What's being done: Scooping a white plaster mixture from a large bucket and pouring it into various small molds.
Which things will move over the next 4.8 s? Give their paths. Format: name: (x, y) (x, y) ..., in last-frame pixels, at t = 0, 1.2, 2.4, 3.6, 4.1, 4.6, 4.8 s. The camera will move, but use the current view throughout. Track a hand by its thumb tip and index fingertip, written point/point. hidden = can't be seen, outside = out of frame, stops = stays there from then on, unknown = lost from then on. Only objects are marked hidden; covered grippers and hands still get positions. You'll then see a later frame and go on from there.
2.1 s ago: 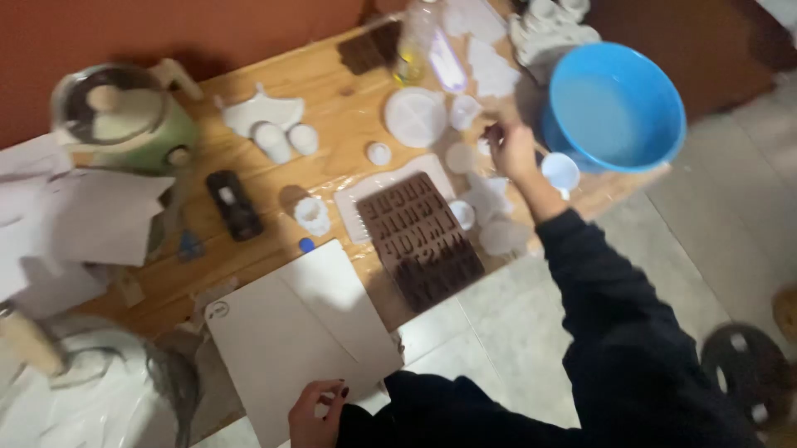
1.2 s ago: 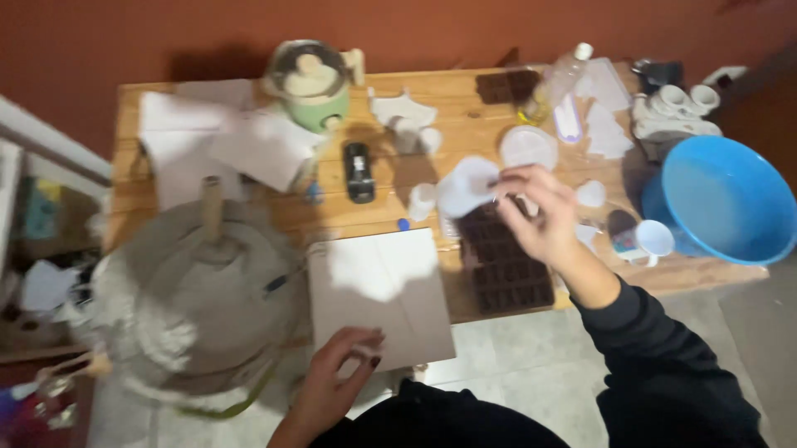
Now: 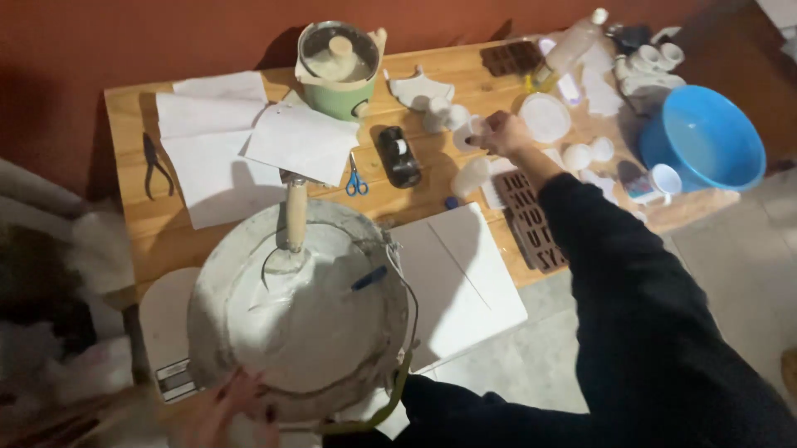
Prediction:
translucent cylindrical mold cup: (471, 134) (430, 157) (239, 303) (289, 288) (300, 297) (293, 294) (296, 292)
blue-handled spoon: (357, 285) (357, 285) (349, 271) (365, 291) (320, 358) (311, 372) (325, 344)
left hand: (268, 410)/(260, 377) (261, 388)/(240, 362) (267, 307)/(225, 288) (307, 306)/(286, 272) (323, 318)/(305, 282) (316, 318)/(299, 282) (316, 318)/(295, 277)
right hand: (470, 147)/(486, 133) (457, 151)/(454, 150) (358, 283)/(357, 279) (407, 308)/(398, 288) (359, 405)/(333, 359) (349, 428)/(321, 381) (361, 378)/(348, 354)

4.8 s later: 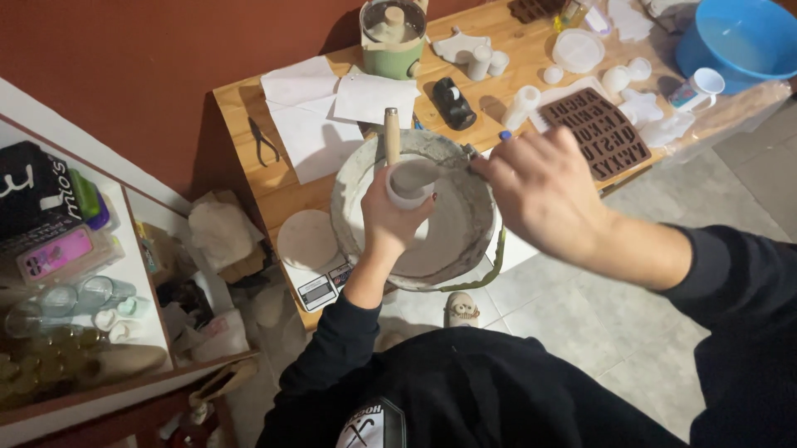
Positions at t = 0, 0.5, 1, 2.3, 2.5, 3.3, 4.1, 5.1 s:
translucent cylindrical mold cup: (410, 185) (392, 193) (354, 210) (402, 187) (411, 181) (413, 179) (373, 196) (348, 208)
blue-handled spoon: (464, 165) (463, 166) (420, 196) (463, 143) (471, 152) (472, 171) (466, 154) (424, 224)
left hand: (431, 198)/(408, 171) (415, 203)/(388, 179) (374, 210)/(347, 197) (425, 199)/(400, 171) (436, 193)/(413, 162) (441, 192)/(418, 161) (404, 205)/(378, 182) (374, 206)/(348, 195)
right hand: (494, 185)/(482, 167) (498, 173)/(482, 165) (435, 202)/(433, 199) (514, 142)/(499, 129) (516, 157)/(506, 143) (528, 204)/(501, 170) (509, 164)/(490, 158) (444, 224)/(436, 219)

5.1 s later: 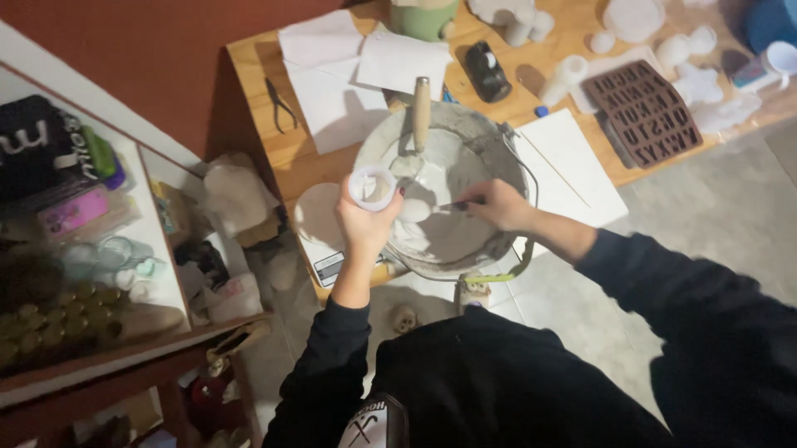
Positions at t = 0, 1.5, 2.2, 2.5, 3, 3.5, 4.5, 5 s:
translucent cylindrical mold cup: (371, 188) (449, 169) (439, 172) (419, 173) (380, 194) (367, 192) (435, 177) (435, 171)
blue-handled spoon: (448, 207) (523, 179) (515, 153) (508, 137) (445, 176) (437, 221) (509, 139) (505, 160)
left hand: (399, 188)/(372, 174) (477, 185)/(456, 152) (468, 187)/(449, 154) (447, 189)/(425, 159) (404, 199)/(377, 182) (396, 193)/(371, 180) (459, 189)/(435, 160) (462, 188)/(434, 152)
right hand: (470, 209)/(461, 203) (563, 192)/(565, 185) (562, 170)/(551, 148) (553, 152)/(537, 143) (459, 190)/(458, 184) (451, 220)/(443, 216) (568, 139)/(542, 122) (571, 183)/(548, 157)

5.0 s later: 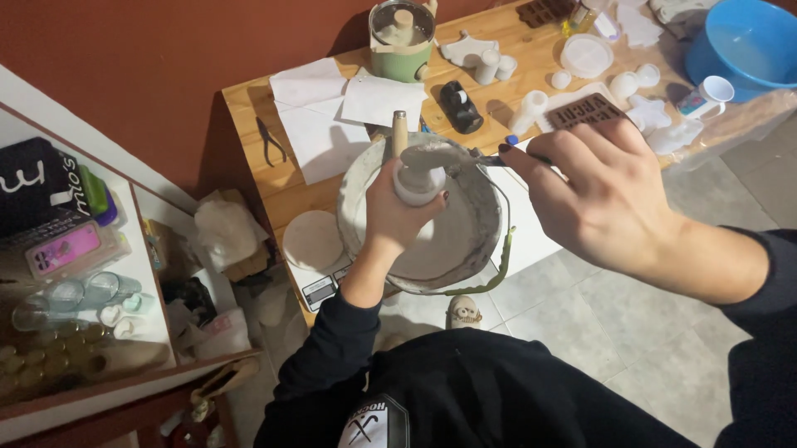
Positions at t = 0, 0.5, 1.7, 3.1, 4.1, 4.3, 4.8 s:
translucent cylindrical mold cup: (418, 182) (418, 179) (368, 198) (379, 194) (427, 189) stops
blue-handled spoon: (476, 159) (480, 164) (475, 150) (482, 173) (487, 186) (489, 185) (477, 181)
left hand: (443, 196)/(416, 165) (445, 192)/(423, 162) (396, 207)/(376, 188) (399, 200)/(380, 183) (451, 203)/(431, 177) stops
right hand: (533, 176)/(511, 153) (532, 196)/(501, 167) (504, 156)/(492, 149) (512, 184)/(501, 171) (520, 202)/(514, 188) (524, 199)/(518, 187) (506, 196)/(499, 178)

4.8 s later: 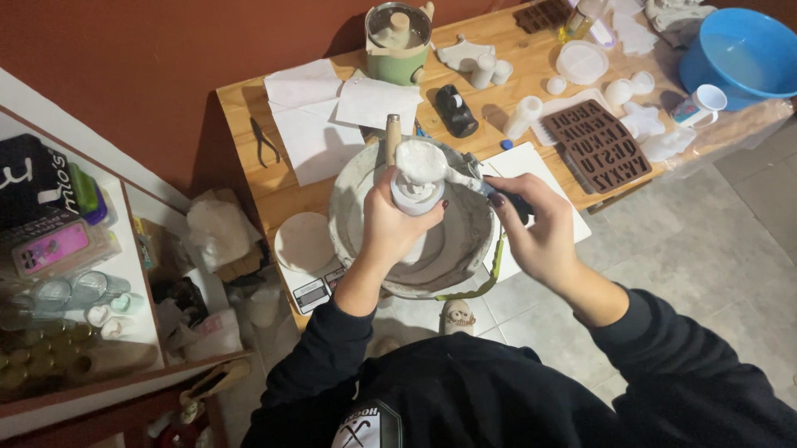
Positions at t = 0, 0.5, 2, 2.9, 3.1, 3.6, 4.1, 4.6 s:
translucent cylindrical mold cup: (417, 190) (363, 202) (394, 192) (410, 183) (408, 187) (381, 193) (433, 232) (558, 235)
blue-handled spoon: (471, 183) (462, 162) (480, 167) (467, 180) (468, 175) (470, 158) (447, 222) (431, 222)
left hand: (442, 204)/(424, 176) (388, 210)/(367, 192) (415, 200)/(394, 180) (435, 199)/(414, 177) (433, 198)/(412, 177) (408, 206)/(388, 187) (459, 239)/(442, 216) (573, 249)/(556, 222)
right hand: (499, 199)/(493, 181) (484, 175)/(473, 166) (511, 183)/(499, 168) (508, 202)/(489, 184) (505, 196)/(490, 178) (495, 175)/(484, 165) (485, 227)/(472, 204) (565, 256)/(568, 225)

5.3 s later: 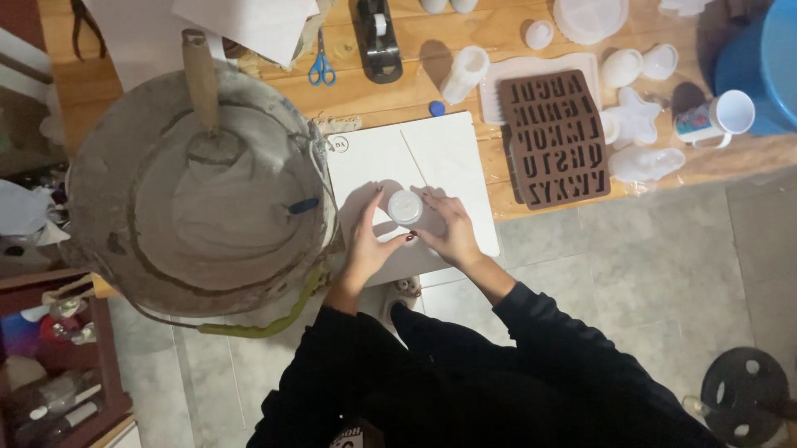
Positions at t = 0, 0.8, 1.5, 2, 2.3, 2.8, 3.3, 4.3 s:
left hand: (409, 237)/(382, 191) (385, 233)/(370, 203) (402, 220)/(397, 192) (398, 220)/(392, 194) stops
right hand: (417, 234)/(424, 195) (440, 223)/(446, 189) (415, 224)/(418, 201) (416, 224)/(419, 197) (414, 220)/(417, 194) stops

